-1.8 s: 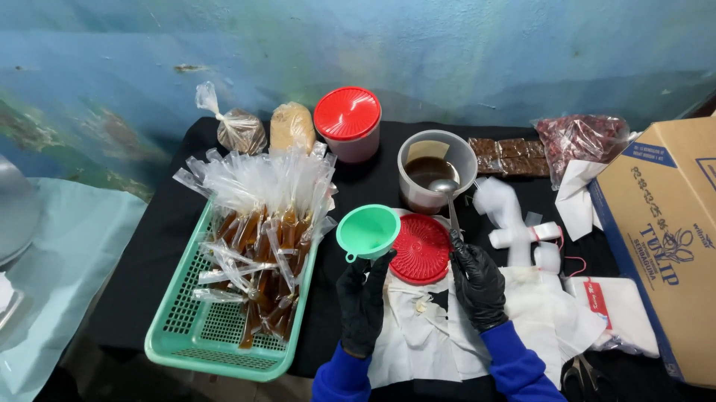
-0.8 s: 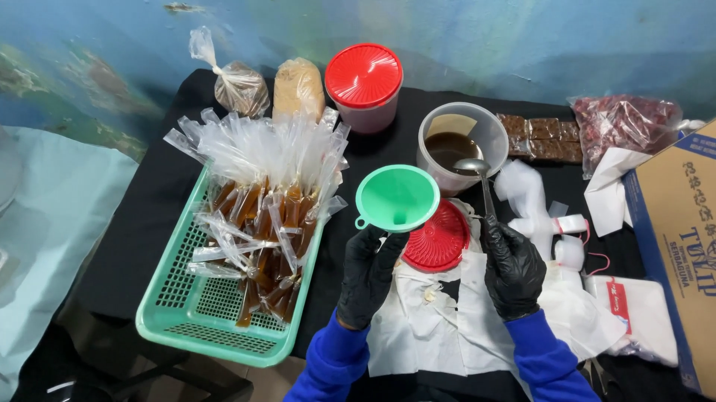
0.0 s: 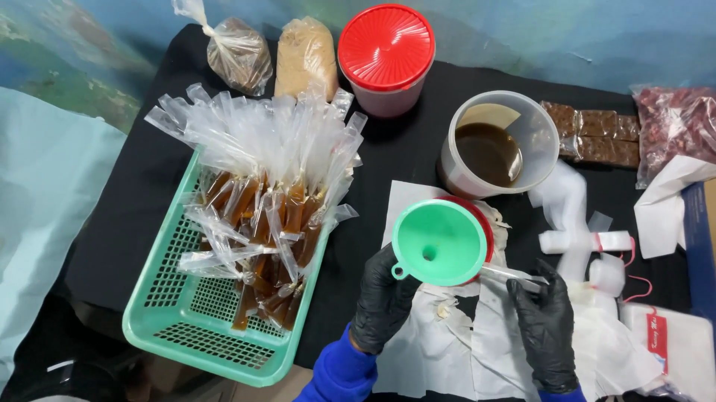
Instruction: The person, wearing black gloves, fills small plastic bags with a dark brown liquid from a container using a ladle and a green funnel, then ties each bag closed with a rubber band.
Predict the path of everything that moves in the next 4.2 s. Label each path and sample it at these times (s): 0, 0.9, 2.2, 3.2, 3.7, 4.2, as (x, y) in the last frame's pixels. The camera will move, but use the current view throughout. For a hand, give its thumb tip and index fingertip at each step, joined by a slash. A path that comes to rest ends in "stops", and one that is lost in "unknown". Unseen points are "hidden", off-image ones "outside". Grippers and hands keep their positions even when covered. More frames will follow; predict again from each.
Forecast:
green plastic funnel: (439, 242) (473, 244) (445, 251) stops
narrow clear plastic bag: hidden (434, 279) (476, 266) (554, 290) (592, 285) (588, 253)
left hand: (420, 267)/(424, 249) (436, 281)/(436, 269) (456, 294)/(474, 290) (531, 318)/(562, 315) (552, 319)/(564, 339) (509, 307)/(520, 326)
right hand: (514, 284)/(536, 263) (513, 251)/(509, 242) (471, 269)/(472, 267) (640, 212)/(628, 217) (714, 205)/(703, 202) (568, 326)/(522, 284)

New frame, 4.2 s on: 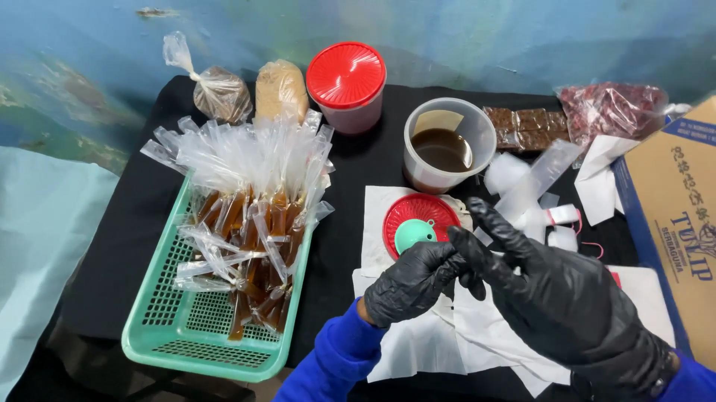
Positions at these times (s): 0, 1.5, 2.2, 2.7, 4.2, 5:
narrow clear plastic bag: (517, 203) (468, 318) (470, 269) (457, 229) (451, 263) (448, 242)
left hand: (465, 258)/(478, 276) (464, 301)/(477, 290) (453, 266)/(472, 245) (456, 231)/(455, 216) (456, 284)/(453, 276) (440, 234)/(438, 235)
right hand: (516, 270)/(468, 232) (457, 286)/(439, 289) (498, 247)/(482, 229) (459, 250)/(478, 230) (471, 277)/(473, 272) (460, 256)/(459, 247)

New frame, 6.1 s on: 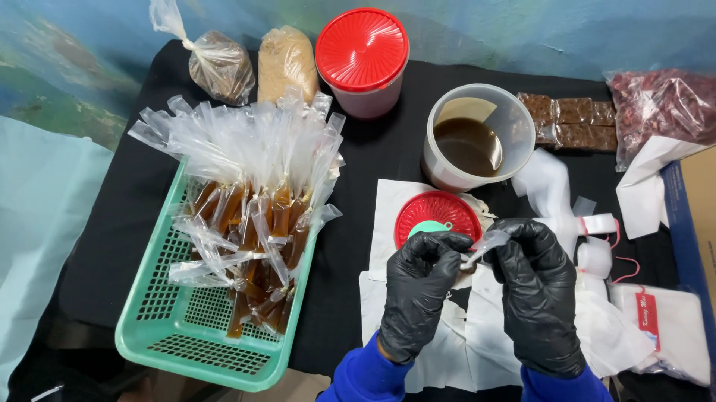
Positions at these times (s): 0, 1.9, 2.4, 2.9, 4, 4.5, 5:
small metal ladle: hidden (481, 259) (490, 245) (490, 245) hidden hidden hidden
narrow clear plastic bag: hidden hidden hidden hidden (541, 264) (543, 239) (491, 244)
left hand: (455, 249)/(464, 246) (259, 188)/(209, 146) (437, 297)/(437, 270) (480, 292)/(487, 275) (526, 225)/(530, 216) (540, 247)/(544, 223) (447, 185)/(448, 159)
right hand: (504, 243)/(501, 235) (536, 276)/(533, 263) (582, 285)/(584, 265) (575, 235)/(580, 226) (574, 282)/(577, 277) (629, 267)/(604, 254) (540, 303)/(545, 285)

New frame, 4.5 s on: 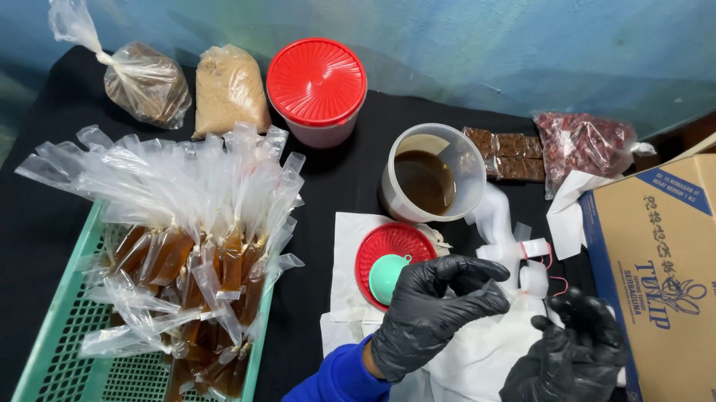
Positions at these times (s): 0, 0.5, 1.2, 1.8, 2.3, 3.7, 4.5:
narrow clear plastic bag: (507, 294) (451, 286) (528, 306) (501, 291) (499, 301) (495, 303) (422, 302)
left hand: (505, 302)/(506, 276) (415, 242)/(415, 214) (430, 294)/(448, 258) (498, 323)/(499, 316) (511, 330)/(515, 314) (488, 300)/(495, 291) (427, 295)/(423, 292)
right hand: (564, 295)/(542, 282) (492, 332)/(495, 314) (610, 323)/(662, 291) (571, 315)/(565, 257) (522, 309)/(520, 257) (479, 321)/(524, 271) (425, 268)/(420, 257)

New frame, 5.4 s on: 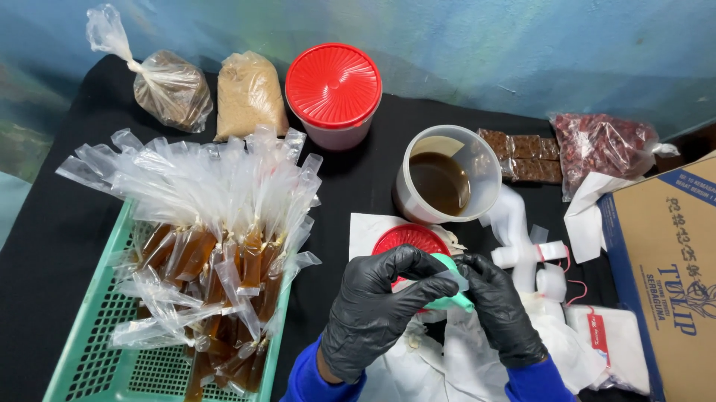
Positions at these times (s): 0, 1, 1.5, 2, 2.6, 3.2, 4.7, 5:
green plastic funnel: (446, 284) (545, 261) (523, 264) (511, 249) (496, 245) (422, 215) (429, 182) (426, 184)
small metal ladle: hidden hidden (475, 297) (475, 297) (475, 297) (446, 290) (566, 219) (492, 193)
narrow clear plastic bag: (447, 285) (443, 295) (430, 288) (443, 287) hidden hidden hidden hidden
left hand: (455, 284)/(451, 275) (474, 295)/(465, 293) (473, 291)/(464, 287) (481, 280)/(488, 256) (471, 276)/(478, 257) (400, 252)/(404, 239) (407, 212)/(406, 199) (409, 207)/(405, 196)
right hand: (459, 271)/(452, 262) (603, 289)/(621, 279) (572, 299)/(582, 291) (546, 280)/(545, 269) (525, 281)/(520, 259) (472, 305)/(479, 288) (628, 229)/(612, 228) (514, 184)/(515, 180)

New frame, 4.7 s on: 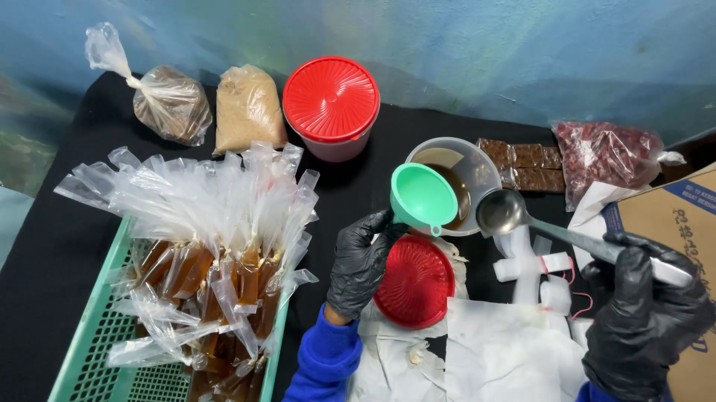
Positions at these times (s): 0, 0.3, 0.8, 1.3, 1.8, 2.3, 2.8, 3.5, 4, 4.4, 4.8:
green plastic funnel: (424, 197) (422, 197) (422, 197) (425, 201) (425, 204) (426, 205) (426, 204) (422, 198) (418, 229) stops
small metal ladle: (565, 234) (489, 207) (484, 209) (499, 209) (507, 204) (533, 171) (467, 207) (539, 182) (480, 249) (477, 259) (476, 262)
left hand: (402, 226)/(402, 213) (405, 221)/(401, 209) (406, 221)/(402, 209) (400, 226)/(402, 211) (404, 227)/(408, 215) (403, 228)/(402, 214) (404, 227)/(405, 214) (403, 227)/(403, 214) (396, 256)/(398, 230) (391, 254)/(393, 231) (393, 256)/(394, 236)
right hand: (629, 245)/(613, 243) (512, 197)/(513, 193) (497, 192)/(497, 196) (532, 194)/(521, 199) (539, 185)/(540, 203) (583, 137)/(578, 143) (503, 216)/(498, 206) (594, 171)/(589, 180) (488, 282)/(486, 266) (485, 289)/(479, 273) (479, 290)/(479, 278)

